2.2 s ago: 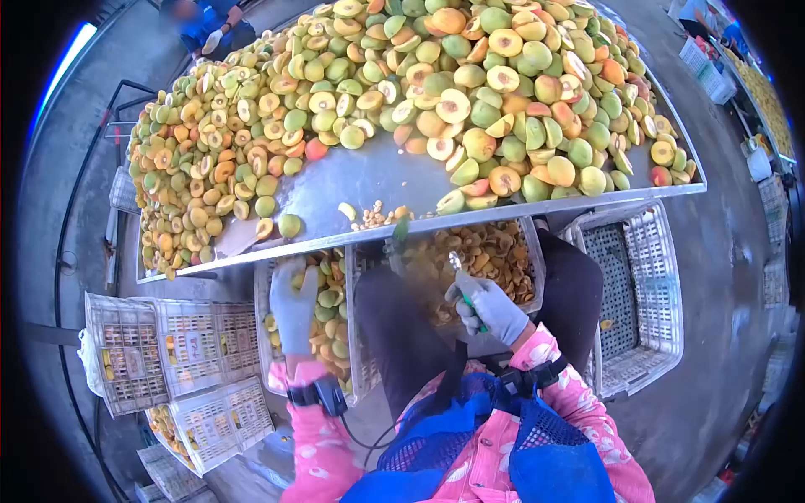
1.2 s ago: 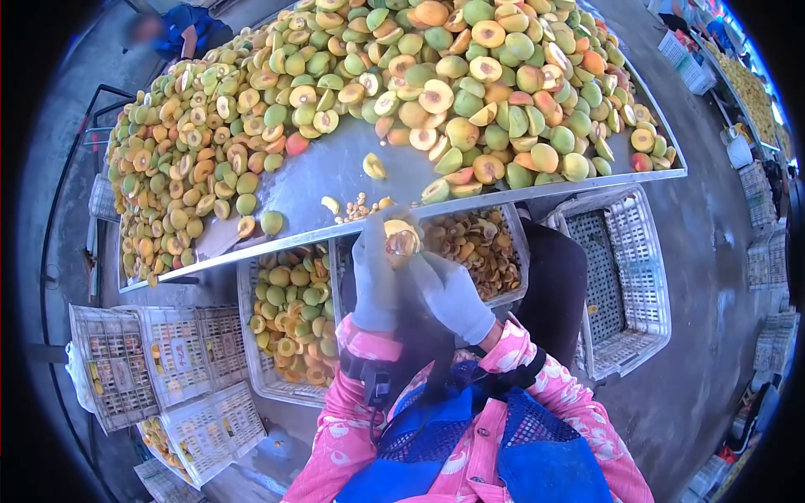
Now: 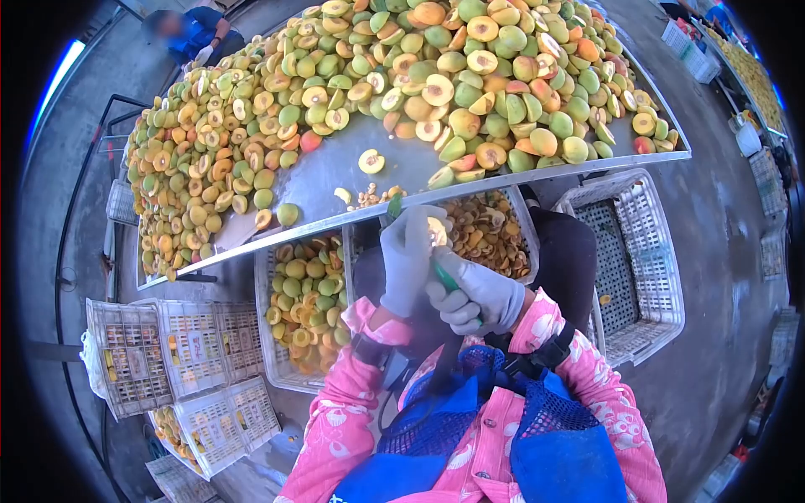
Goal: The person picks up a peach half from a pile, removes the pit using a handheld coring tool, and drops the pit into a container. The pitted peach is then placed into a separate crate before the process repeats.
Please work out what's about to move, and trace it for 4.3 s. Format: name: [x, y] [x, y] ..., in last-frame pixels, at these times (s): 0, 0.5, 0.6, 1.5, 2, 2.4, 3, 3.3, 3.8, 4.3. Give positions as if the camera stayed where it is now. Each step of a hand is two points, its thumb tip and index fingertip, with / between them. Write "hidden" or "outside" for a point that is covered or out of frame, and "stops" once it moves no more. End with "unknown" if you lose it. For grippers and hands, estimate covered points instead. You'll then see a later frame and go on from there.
green-handled coring tool: [441, 270] [447, 243] [448, 225] [427, 225] [435, 241] [442, 257] [472, 240] [457, 217] [426, 218] [437, 264]
small yellow-green peach half: [371, 161] [371, 161] [371, 161] [419, 197] [429, 217] [406, 217] hidden hidden hidden hidden
yellow peach half: hidden hidden hidden hidden hidden hidden hidden hidden [413, 194] [430, 217]
left hand: [422, 209]/[442, 218] [294, 247]/[281, 247] [324, 203]/[305, 195] [390, 171]/[420, 166] [414, 189]/[440, 191] [392, 194]/[416, 193] [393, 91]/[372, 80] [403, 126]/[387, 122] [391, 174]/[420, 175] [421, 196]/[433, 196]
right hand: [442, 244]/[443, 289] [444, 245]/[460, 246] [443, 230]/[457, 231] [432, 231]/[424, 234] [437, 239]/[428, 264] [455, 234]/[444, 284] [472, 231]/[469, 263] [456, 215]/[454, 241] [427, 220]/[422, 229] [437, 235]/[432, 284]

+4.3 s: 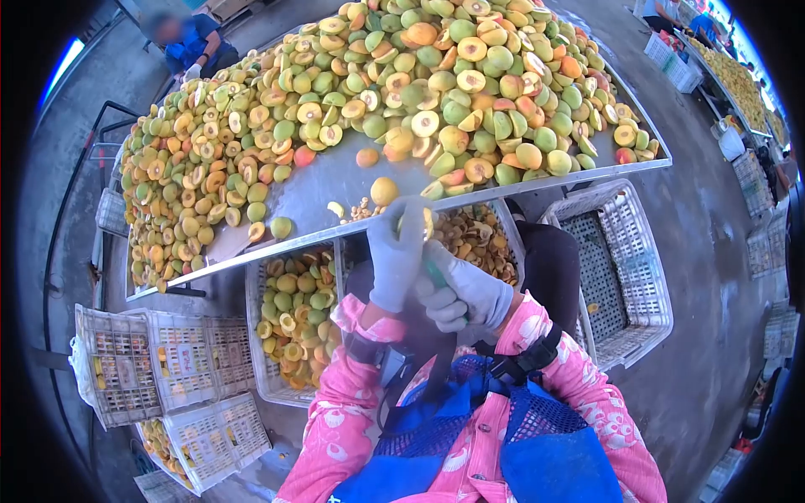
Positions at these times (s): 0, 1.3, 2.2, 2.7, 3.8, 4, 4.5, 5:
green-handled coring tool: [433, 268] [429, 213] [426, 257] [429, 280] [438, 254] [441, 240] [426, 241] [420, 262]
large orange peach half: hidden [409, 197] [415, 235] [422, 236] hidden hidden hidden hidden
yellow-orange peach half: [384, 191] [384, 191] [384, 191] [384, 191] [387, 188] [392, 189] [402, 228] [410, 240]
left hand: [417, 204]/[428, 205] [395, 180]/[404, 177] [390, 207]/[421, 212] [414, 221]/[427, 217] [390, 189]/[373, 173] [392, 181]/[384, 173] [390, 211]/[407, 200] [386, 225]/[412, 225]
right hand: [432, 241]/[428, 288] [426, 216]/[428, 218] [419, 251]/[419, 280] [424, 249]/[425, 298] [436, 255]/[435, 262] [439, 245]/[438, 249] [423, 241]/[420, 256] [422, 256]/[419, 287]

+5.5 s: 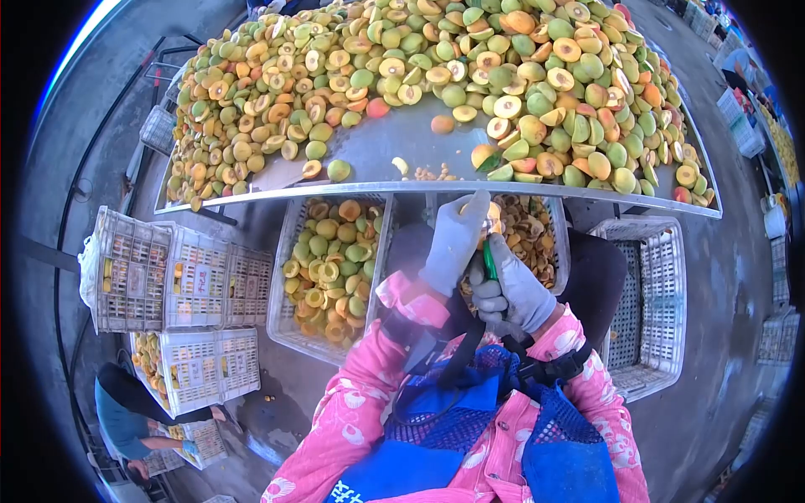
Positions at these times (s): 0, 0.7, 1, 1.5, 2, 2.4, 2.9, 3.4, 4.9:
green-handled coring tool: [488, 257] [490, 248] [492, 246] [499, 259] [485, 256] [492, 256] [522, 230] [513, 231] [517, 254]
yellow-orange peach half: [492, 219] [354, 269] hidden hidden hidden hidden hidden hidden hidden
blushed yellow peach half: [483, 157] [483, 157] [483, 157] [483, 157] [483, 157] [483, 157] [482, 155] [503, 207] [523, 220]
left hand: [484, 195]/[488, 205] [344, 255]/[347, 256] [333, 243]/[324, 233] [347, 221]/[347, 220] [338, 219]/[336, 221] [459, 147]/[445, 129] [468, 143]/[482, 147] [500, 186]/[510, 193] [518, 196]/[527, 201]
right hand: [501, 231]/[484, 277] [488, 241]/[492, 256] [489, 245]/[494, 254] [496, 260]/[498, 273] [479, 259]/[486, 266] [486, 260]/[495, 255] [516, 236]/[515, 238] [511, 230]/[502, 232] [529, 235]/[514, 275]

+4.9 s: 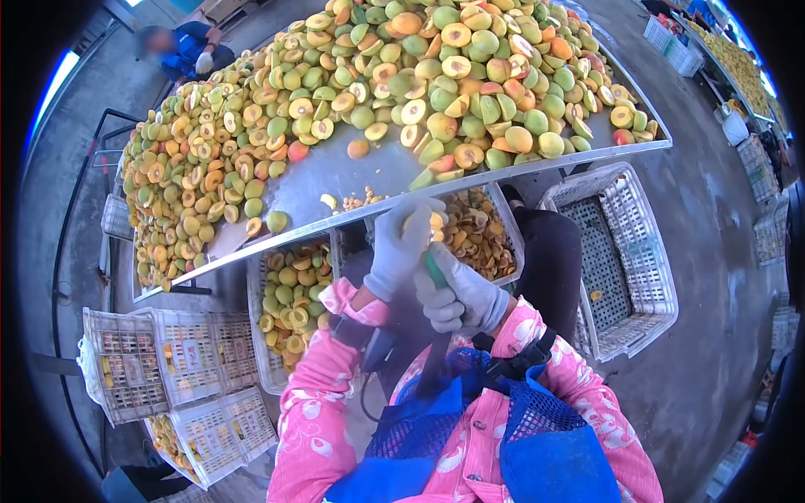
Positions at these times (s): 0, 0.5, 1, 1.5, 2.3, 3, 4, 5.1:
green-handled coring tool: [433, 264] [436, 267] [427, 264] [454, 241] [414, 235] [416, 247] [427, 257] [401, 259]
blushed yellow peach half: [435, 226] [438, 232] [343, 263] hidden hidden hidden hidden hidden
small orange peach half: [358, 148] [358, 148] [358, 148] [370, 166] [405, 215] [410, 223] [350, 248] hidden
small yellow peach half: [375, 131] [375, 131] [375, 131] [375, 131] [375, 131] [375, 131] [375, 131] [398, 220]
left hand: [421, 206]/[436, 205] [429, 210]/[443, 216] [326, 245]/[331, 243] [371, 146]/[358, 130] [383, 185]/[411, 183] [386, 194]/[417, 197] [354, 227]/[350, 228] [383, 202]/[402, 201]
right hand: [440, 241]/[435, 285] [442, 245]/[433, 288] [432, 245]/[428, 285] [453, 225]/[449, 256] [411, 226]/[401, 250] [416, 242]/[408, 257] [432, 240]/[430, 283] [398, 260]/[401, 266]

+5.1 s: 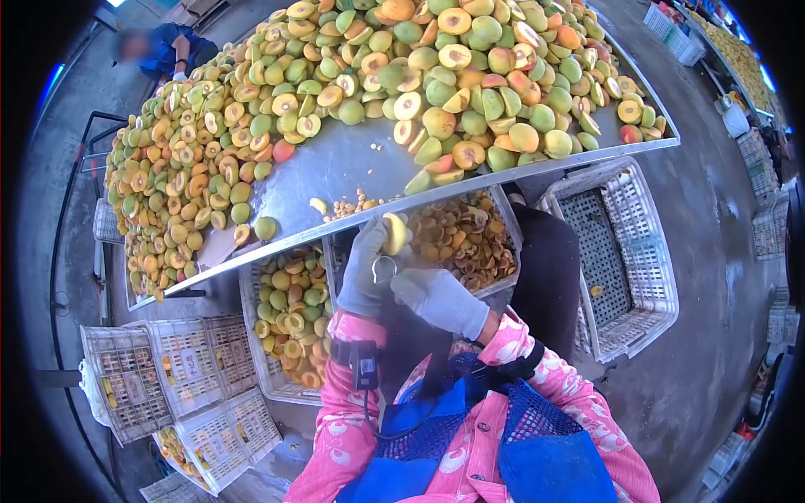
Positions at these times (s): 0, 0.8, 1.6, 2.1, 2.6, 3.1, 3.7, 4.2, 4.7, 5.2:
green-handled coring tool: [399, 279] [410, 314] [436, 263] [458, 227] [409, 243] [408, 270] [406, 278] [416, 294] [414, 285] [415, 248]
small yellow peach half: [394, 233] [400, 275] hidden hidden hidden hidden hidden hidden hidden hidden
yellow-green peach half: [351, 112] [351, 112] [351, 112] [366, 154] [392, 224] [397, 245] [394, 248] [413, 250] [412, 249] hidden
left hand: [376, 215]/[398, 212] [378, 244]/[412, 253] [311, 207]/[301, 198] [379, 124]/[369, 122] [356, 202]/[394, 199] [363, 230]/[385, 227] [366, 226]/[400, 227] [400, 226]/[421, 236] [391, 223]/[422, 231] [271, 246]/[258, 247]
right hand: [396, 282]/[399, 285] [409, 290]/[408, 330] [437, 246]/[430, 277] [456, 219]/[449, 246] [410, 243]/[411, 251] [402, 268]/[406, 286] [401, 266]/[404, 305] [418, 267]/[423, 316] [417, 262]/[423, 306] [406, 253]/[413, 272]

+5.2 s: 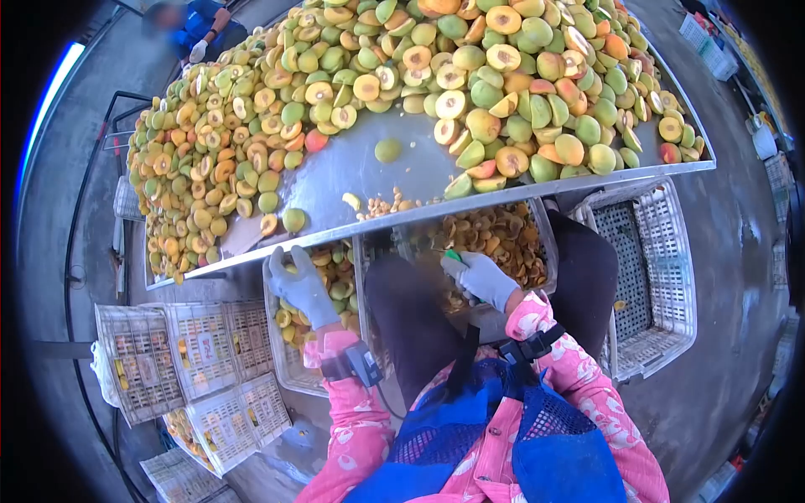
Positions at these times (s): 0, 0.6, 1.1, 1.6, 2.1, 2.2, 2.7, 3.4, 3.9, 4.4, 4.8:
green-handled coring tool: [452, 255] [458, 236] [441, 287] [446, 317] [475, 271] [486, 268] [483, 234] [460, 287] [464, 315] [467, 299] [499, 256]
green peach half: [387, 150] [418, 183] [431, 263] [448, 278] hidden hidden hidden hidden hidden hidden hidden
orange-fleshed peach half: [445, 131] [445, 131] [445, 131] [445, 131] [445, 131] [445, 131] [437, 163] [453, 262] [467, 274] [373, 275] hidden
left hand: [301, 242]/[287, 243] [389, 161]/[414, 166] [403, 244]/[431, 242] [435, 242]/[461, 254] [335, 208]/[328, 199] [389, 164]/[383, 149] [443, 157]/[436, 146] [421, 238]/[456, 224] [458, 246]/[479, 251] [386, 259]/[381, 255] [428, 114]/[404, 100]
right hand: [442, 260]/[447, 279] [458, 242]/[455, 253] [438, 284]/[434, 307] [457, 290]/[449, 340] [481, 252]/[466, 292] [492, 247]/[477, 283] [481, 231]/[475, 264] [457, 281]/[448, 306] [474, 289]/[453, 335] [478, 277]/[474, 326] [506, 238]/[490, 270]

